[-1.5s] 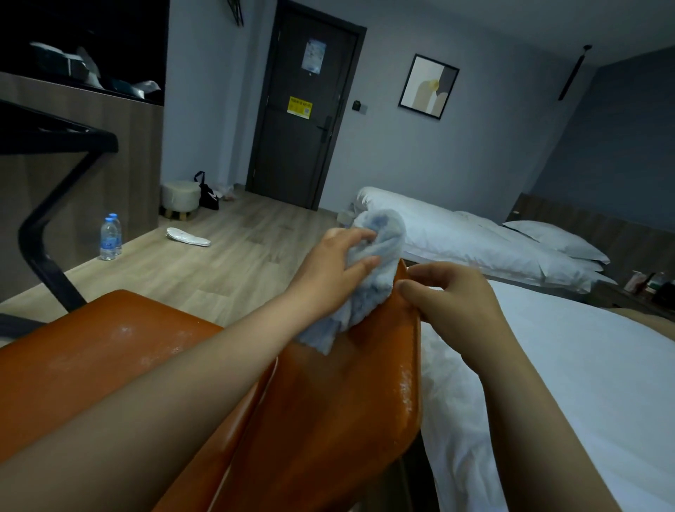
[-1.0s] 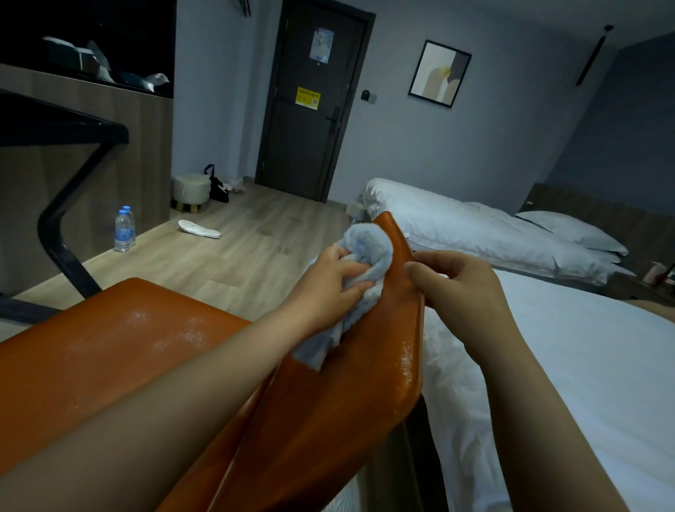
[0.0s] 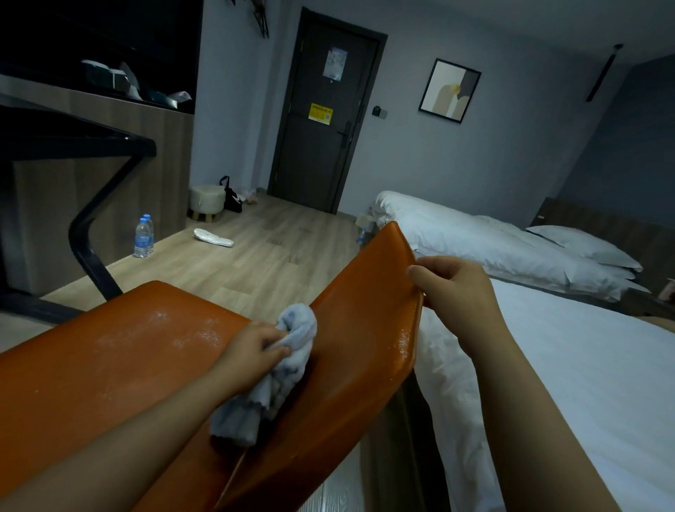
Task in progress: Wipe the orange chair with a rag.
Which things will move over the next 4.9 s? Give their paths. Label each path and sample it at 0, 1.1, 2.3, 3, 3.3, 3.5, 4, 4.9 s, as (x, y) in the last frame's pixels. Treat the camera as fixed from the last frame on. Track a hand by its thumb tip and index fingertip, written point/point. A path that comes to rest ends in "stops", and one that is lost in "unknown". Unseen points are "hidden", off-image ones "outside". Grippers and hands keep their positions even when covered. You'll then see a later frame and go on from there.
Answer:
light blue rag: (274, 372) (342, 338) (285, 373) (342, 374) (293, 409) (246, 457) outside (316, 380)
left hand: (294, 347)/(281, 362) (363, 327)/(369, 326) (309, 335)/(307, 329) (370, 343)/(396, 342) (317, 382)/(337, 379) (278, 422)/(305, 410) (207, 486)/(216, 499) (343, 306)/(360, 319)
right hand: (410, 263)/(408, 255) (427, 294)/(418, 287) (425, 307)/(414, 293) (426, 336)/(417, 317) (422, 338)/(415, 311) (419, 342)/(417, 308) (417, 343)/(416, 307) (415, 351)/(410, 313)

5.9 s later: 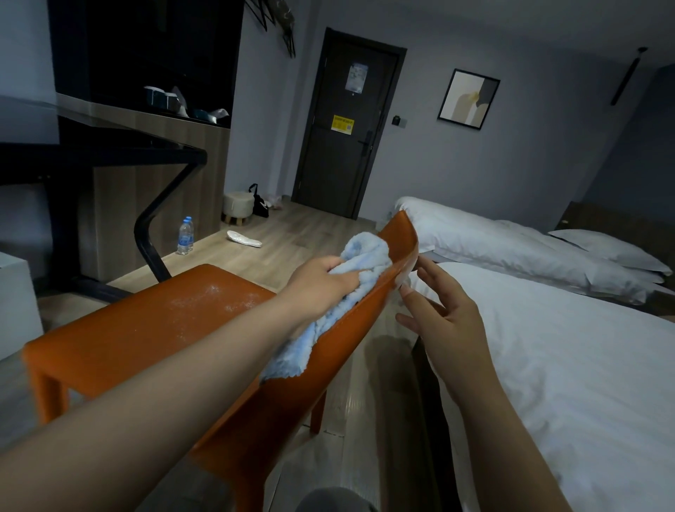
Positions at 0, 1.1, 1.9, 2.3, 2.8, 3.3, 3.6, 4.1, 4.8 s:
light blue rag: (335, 304) (218, 416) (136, 420) (120, 359) (162, 315) (264, 317) (280, 328) (268, 309) (207, 281)
left hand: (365, 269)/(364, 273) (230, 399)/(231, 391) (134, 409)/(127, 407) (121, 344)/(110, 335) (149, 296)/(160, 289) (172, 296)/(176, 285) (186, 294)/(189, 283) (170, 290)/(171, 279) (142, 285)/(141, 275)
right hand: (406, 281)/(418, 250) (312, 366)/(377, 318) (194, 404)/(207, 372) (119, 329)/(187, 296) (177, 284)/(194, 276) (270, 295)/(288, 286) (285, 305)/(300, 306) (267, 288)/(282, 287) (197, 261)/(208, 262)

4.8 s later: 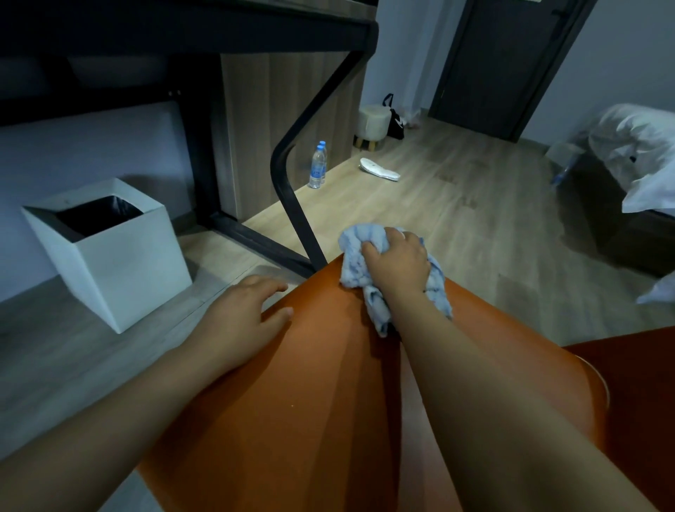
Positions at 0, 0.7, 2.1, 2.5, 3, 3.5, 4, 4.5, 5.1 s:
light blue rag: (380, 274) (381, 291) (535, 446) (474, 389) (388, 324) (336, 307) (443, 380) outside outside
left hand: (294, 300)/(290, 274) (280, 330)/(278, 296) (313, 431)/(307, 381) (276, 395)/(272, 353) (258, 405)/(256, 358) (258, 402)/(254, 361) (273, 425)/(266, 366) outside/(310, 482) (224, 488)/(214, 419)
right hand: (368, 242)/(379, 239) (393, 240)/(396, 252) (498, 398)/(554, 377) (435, 352)/(478, 324) (358, 292)/(391, 264) (330, 277)/(337, 250) (460, 340)/(462, 302) outside/(612, 496) (459, 464)/(518, 427)

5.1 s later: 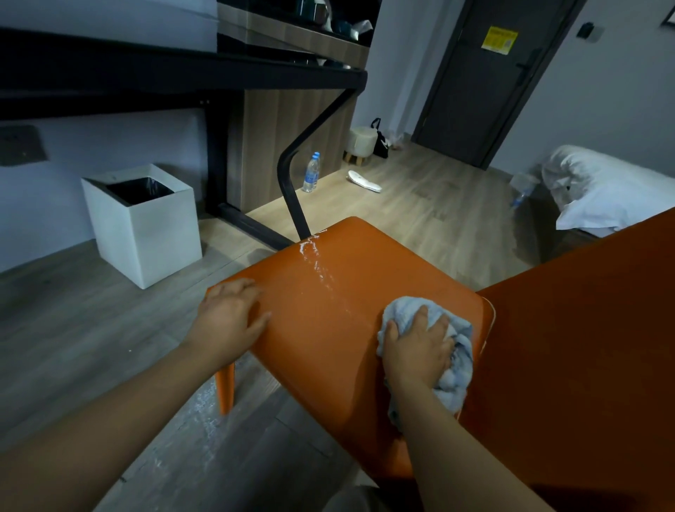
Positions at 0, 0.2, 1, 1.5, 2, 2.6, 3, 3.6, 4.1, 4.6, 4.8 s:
light blue rag: (424, 350) (406, 333) (365, 289) (346, 289) (439, 357) (454, 391) (433, 384) (386, 345) (325, 297) (314, 298) (374, 343)
left hand: (271, 312)/(262, 286) (270, 301)/(258, 274) (289, 296)/(270, 270) (293, 298)/(271, 271) (313, 324)/(300, 288) (314, 344)/(301, 308) (293, 343)/(282, 311) (273, 330)/(258, 300) (255, 329)/(255, 304) (230, 331)/(226, 304) (238, 339)/(235, 309)
right hand: (394, 319)/(428, 305) (377, 306)/(406, 289) (343, 270)/(364, 250) (350, 264)/(351, 251) (448, 319)/(448, 307) (433, 370)/(468, 354) (405, 360)/(437, 338) (357, 324)/(386, 303) (299, 282)/(324, 260) (313, 273)/(324, 250) (373, 321)/(387, 288)

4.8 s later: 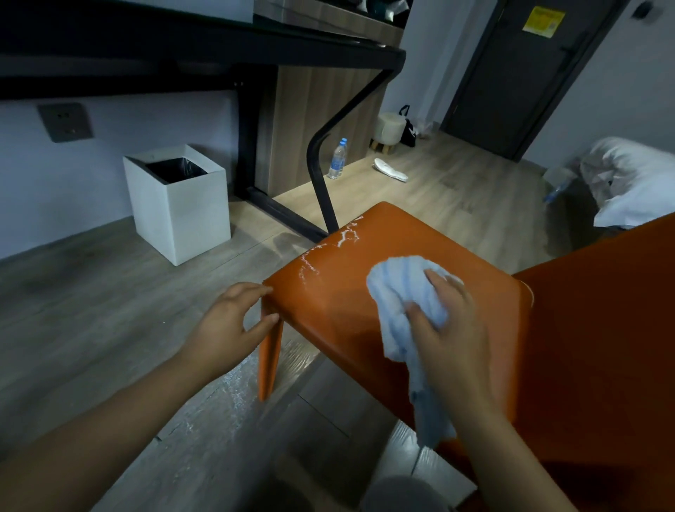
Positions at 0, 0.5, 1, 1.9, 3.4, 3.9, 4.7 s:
light blue rag: (411, 322) (451, 389) (409, 355) (288, 298) (347, 230) (380, 204) (378, 228)
left hand: (276, 312)/(272, 283) (304, 360)/(302, 324) (273, 353)/(267, 322) (222, 324)/(211, 299) (368, 197)/(363, 195) (400, 181)/(397, 168) (392, 215)/(381, 206)
right hand: (411, 300)/(426, 268) (428, 375)/(472, 348) (370, 339)/(411, 313) (284, 266)/(312, 232) (393, 263)/(400, 249) (401, 258)/(401, 243) (399, 258)/(400, 244)

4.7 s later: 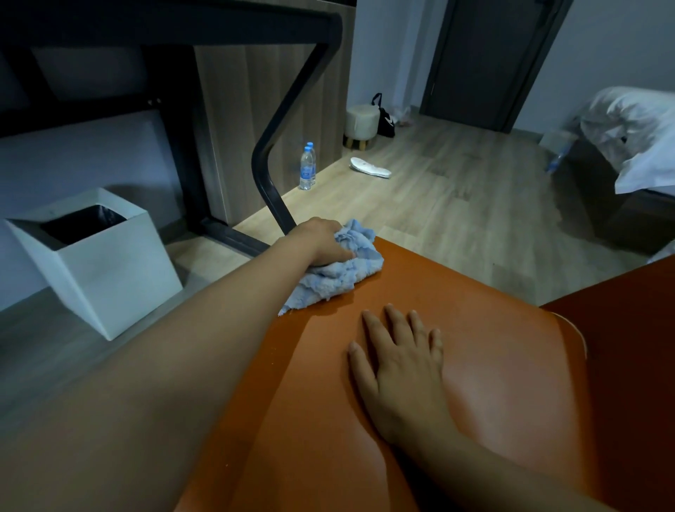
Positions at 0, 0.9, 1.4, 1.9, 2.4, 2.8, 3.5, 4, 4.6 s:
light blue rag: (337, 269) (251, 358) (181, 445) outside outside outside hidden hidden hidden
left hand: (352, 251)/(338, 235) (282, 328)/(273, 319) (222, 395)/(222, 335) (158, 490)/(155, 390) outside/(172, 410) outside/(180, 467) unknown
right hand: (357, 343)/(365, 303) (355, 341)/(367, 310) (356, 340)/(367, 309) (355, 342)/(368, 310) (361, 357)/(372, 333) (404, 482)/(422, 404) unknown

